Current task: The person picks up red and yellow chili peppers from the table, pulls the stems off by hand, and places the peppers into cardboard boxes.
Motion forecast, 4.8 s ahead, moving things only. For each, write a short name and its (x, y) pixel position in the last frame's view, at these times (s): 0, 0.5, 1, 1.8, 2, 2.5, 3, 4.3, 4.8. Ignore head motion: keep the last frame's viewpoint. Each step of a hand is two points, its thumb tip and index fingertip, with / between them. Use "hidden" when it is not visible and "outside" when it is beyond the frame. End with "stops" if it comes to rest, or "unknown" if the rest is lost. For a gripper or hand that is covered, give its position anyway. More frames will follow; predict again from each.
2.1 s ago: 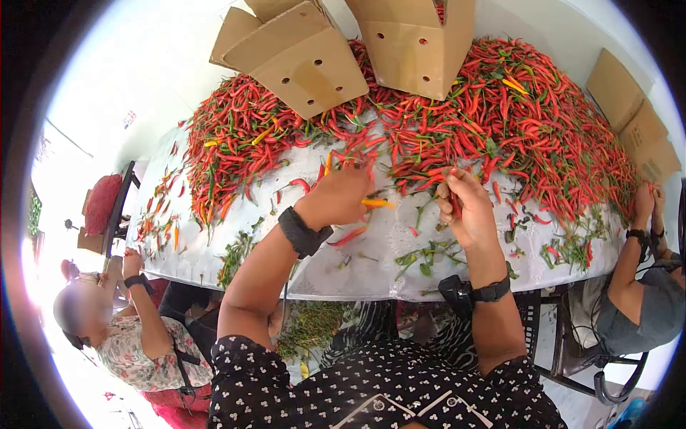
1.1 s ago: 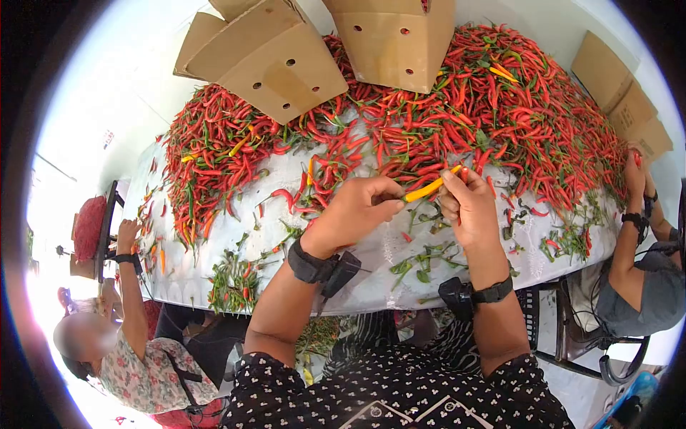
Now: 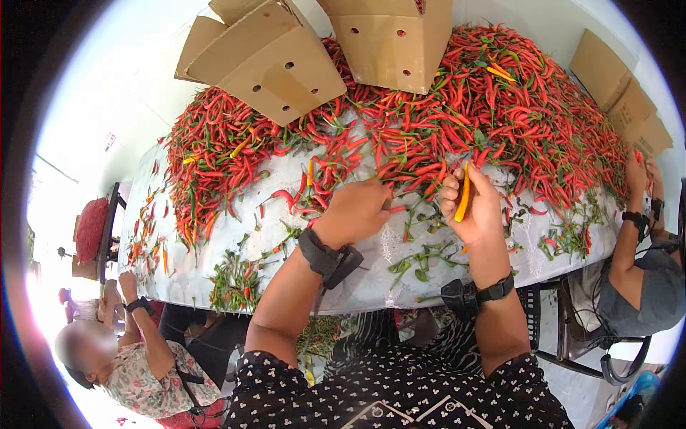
yellow chili pepper: (464, 197) (441, 185) (428, 197) (443, 203) (441, 208) (429, 192) (437, 188) (448, 184) (437, 208)
bunch of red chili peppers: (461, 188) (449, 184) (433, 195) (437, 198) (440, 202) (436, 191) (444, 187) (454, 183) (432, 207)
red chili pepper: (397, 209) (413, 189) (409, 216) hidden hidden hidden hidden hidden hidden
red chili pepper: hidden hidden hidden (379, 209) (373, 207) (404, 186) (409, 199) (425, 191) hidden
left hand: (388, 215)/(383, 201) (405, 201)/(403, 205) (403, 200)/(402, 198) (371, 200)/(374, 195) (364, 203)/(368, 194) (390, 196)/(388, 189) (396, 197)/(397, 195) (391, 203)/(391, 197) (353, 247)/(349, 235)
right hand: (472, 163)/(464, 174) (425, 187)/(426, 184) (408, 208)/(412, 207) (437, 178)/(430, 184) (431, 180)/(425, 186) (413, 198)/(413, 195) (421, 192)/(421, 195) (439, 181)/(435, 183) (425, 188)/(422, 189)

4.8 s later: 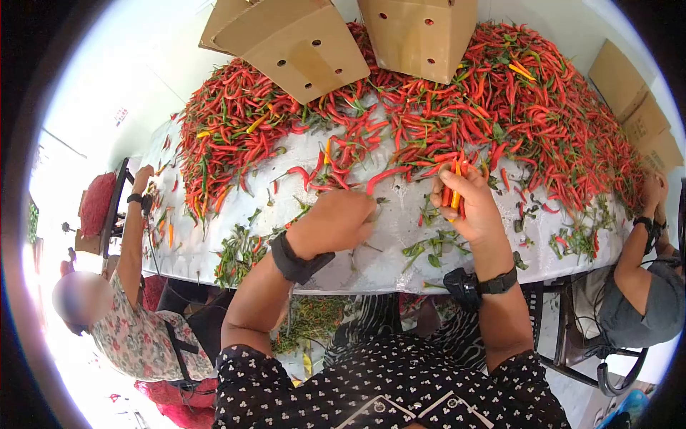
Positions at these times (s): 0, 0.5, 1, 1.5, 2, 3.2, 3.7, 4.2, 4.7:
yellow chili pepper: (457, 193) (444, 189) (443, 189) (451, 179) (479, 171) (456, 163) (459, 173) (469, 167) (467, 185)
bunch of red chili peppers: (451, 191) (442, 185) (444, 185) (452, 177) (472, 168) (452, 152) (457, 163) (465, 162) (458, 175)
red chili pepper: hidden (422, 202) (421, 199) (429, 195) (455, 181) hidden hidden hidden hidden
left hand: (368, 227)/(365, 214) (412, 181)/(419, 177) (409, 185)/(408, 185) (405, 177)/(405, 178) (397, 177)/(397, 174) (410, 173)/(410, 160) (415, 179)/(413, 175) (412, 185)/(413, 182) (347, 147)/(348, 133)
right hand: (446, 171)/(442, 173) (427, 187)/(425, 190) (418, 197)/(421, 192) (430, 188)/(427, 186) (458, 177)/(458, 172) (434, 161)/(437, 162) (436, 172)/(434, 168) (450, 167)/(442, 163) (458, 160)/(452, 162)

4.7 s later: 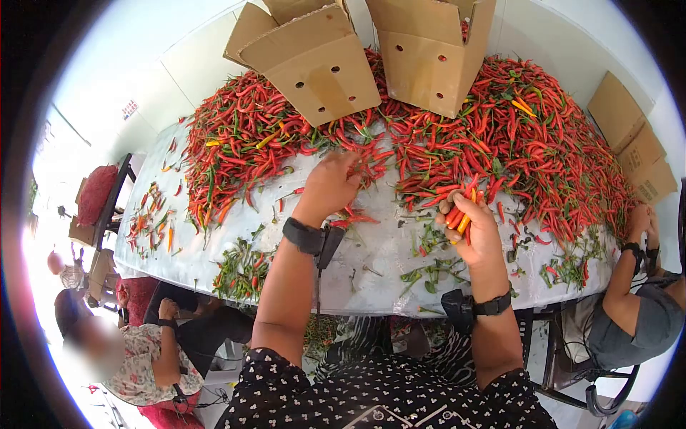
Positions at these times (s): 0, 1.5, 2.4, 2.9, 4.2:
yellow chili pepper: (466, 218) (448, 216) (522, 236) (575, 304) (495, 241)
bunch of red chili peppers: (459, 208) (442, 216) (517, 231) (572, 298) (497, 234)
left hand: (355, 174)/(357, 160) (416, 203)/(413, 210) (404, 207)/(399, 214) (410, 241)/(419, 235) (401, 227)/(402, 221)
right hand: (460, 194)/(454, 195) (422, 223)/(422, 219) (491, 233)/(492, 223) (562, 293)/(558, 290) (492, 213)/(490, 210)

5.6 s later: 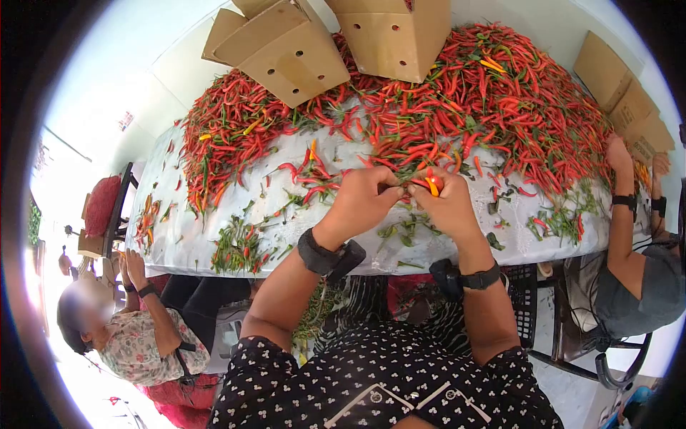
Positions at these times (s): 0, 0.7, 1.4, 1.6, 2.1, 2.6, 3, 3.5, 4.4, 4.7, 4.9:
yellow chili pepper: (433, 188) (454, 191) (446, 192) (441, 186) (449, 176) (453, 175) (454, 174) (456, 188) (443, 178) stops
bunch of red chili peppers: (430, 184) (448, 184) (438, 186) (431, 187) (440, 174) (444, 176) (445, 176) (453, 182) (435, 177) stops
red chili pepper: hidden hidden (364, 148) (391, 166) (425, 170) (430, 169) (422, 171) hidden hidden hidden hidden
curved red chili pepper: (288, 167) (288, 167) (288, 167) (288, 167) (288, 167) (288, 167) (288, 167) (288, 167) (366, 151) (420, 174) (422, 176)
left hand: (398, 193)/(394, 192) (348, 167)/(344, 161) (360, 153)/(364, 139) (376, 160)/(384, 148) (403, 164)/(408, 166) (407, 177)/(405, 174) (410, 182)/(407, 180) (402, 212)/(406, 203) (368, 174)/(372, 171) (404, 189)/(403, 184) (402, 191)/(402, 185)
right hand: (411, 188)/(412, 181) (443, 170)/(438, 164) (431, 170)/(427, 167) (420, 179)/(418, 175) (420, 173)/(421, 169) (427, 167)/(430, 169) (429, 165)/(431, 169) (451, 159)/(445, 162) (420, 174)/(420, 170) (412, 183)/(414, 179) (413, 181)/(415, 182)

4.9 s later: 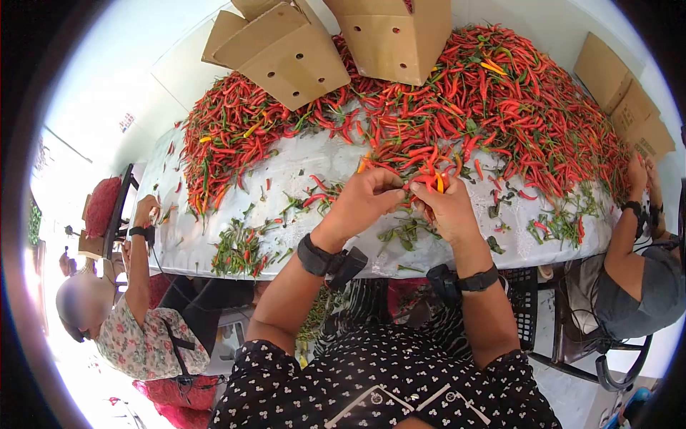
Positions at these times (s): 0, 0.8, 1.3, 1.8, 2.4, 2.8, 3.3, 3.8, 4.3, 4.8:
yellow chili pepper: (441, 184) (449, 181) (453, 177) (489, 79) hidden hidden hidden hidden hidden hidden
bunch of red chili peppers: (433, 182) (437, 175) (442, 170) (468, 70) hidden hidden hidden hidden hidden hidden
left hand: (402, 195)/(402, 189) (407, 192)/(402, 192) (413, 190)/(411, 191) (380, 163)/(381, 167) (384, 176)/(382, 181) (312, 202)/(313, 200) (343, 209)/(353, 196) (373, 188)/(377, 174) (391, 202)/(389, 194) (329, 229)/(325, 222)
right hand: (414, 185)/(415, 186) (423, 178)/(425, 177) (433, 176)/(432, 173) (451, 76)/(450, 79) outside (424, 205)/(420, 206) (383, 181)/(380, 183) (399, 187)/(396, 184) (402, 194)/(402, 188) (518, 233)/(511, 232)

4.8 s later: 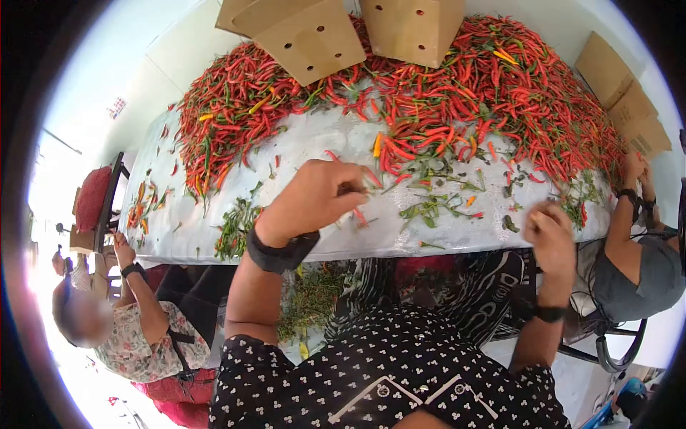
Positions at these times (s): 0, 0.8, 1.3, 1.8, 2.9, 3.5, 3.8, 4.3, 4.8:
orange-red chili pepper: hidden (439, 162) (457, 150) (462, 149) hidden hidden hidden hidden hidden
red chili pepper: hidden hidden hidden hidden (391, 139) (463, 151) (464, 151) (477, 159) (557, 259)
left hand: (362, 203)/(357, 196) (426, 172)/(421, 160) (434, 160)/(432, 160) (431, 157)/(433, 157) (382, 158)/(385, 150) (449, 160)/(446, 146) (445, 157)/(441, 151) (444, 163)/(438, 162) (447, 173)/(443, 167)
right hand: (539, 211)/(531, 210) (442, 168)/(440, 155) (450, 150)/(452, 145) (450, 151)/(452, 150) (461, 149)/(455, 157) (453, 157)/(451, 151) (452, 154)/(450, 149) (457, 152)/(452, 158) (553, 259)/(554, 261)

